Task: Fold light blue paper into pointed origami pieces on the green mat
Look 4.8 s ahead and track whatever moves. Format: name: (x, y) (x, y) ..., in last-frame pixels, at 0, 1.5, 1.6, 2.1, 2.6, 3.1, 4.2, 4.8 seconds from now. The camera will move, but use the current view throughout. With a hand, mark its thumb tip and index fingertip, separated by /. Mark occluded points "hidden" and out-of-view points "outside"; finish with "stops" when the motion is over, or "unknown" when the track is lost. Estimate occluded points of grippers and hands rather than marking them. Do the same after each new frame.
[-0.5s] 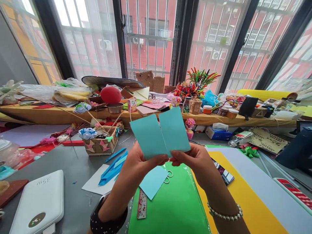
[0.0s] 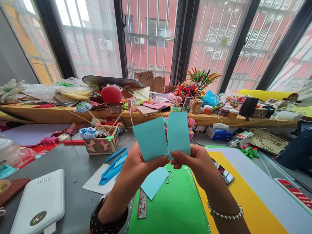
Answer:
light blue paper with a center tear: (165, 137) (173, 135) (172, 138) (161, 168) (170, 165) (166, 168) (167, 161) (169, 162)
left hand: (170, 157)/(162, 148) (161, 153)/(170, 147) (161, 153)/(169, 150) (162, 156)/(168, 155) (163, 156)/(167, 156) stops
right hand: (172, 153)/(173, 158) (175, 147)/(175, 159) (178, 143)/(174, 155) (174, 156)/(169, 146) (172, 156)/(170, 156) (171, 156)/(169, 156) (169, 154)/(166, 156) (171, 154)/(166, 155)

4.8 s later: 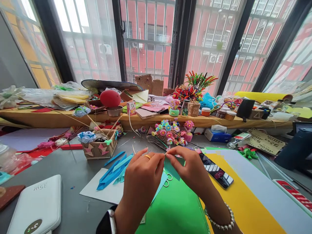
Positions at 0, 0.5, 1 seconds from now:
light blue paper with a center tear: (168, 165) (169, 173) (168, 171)

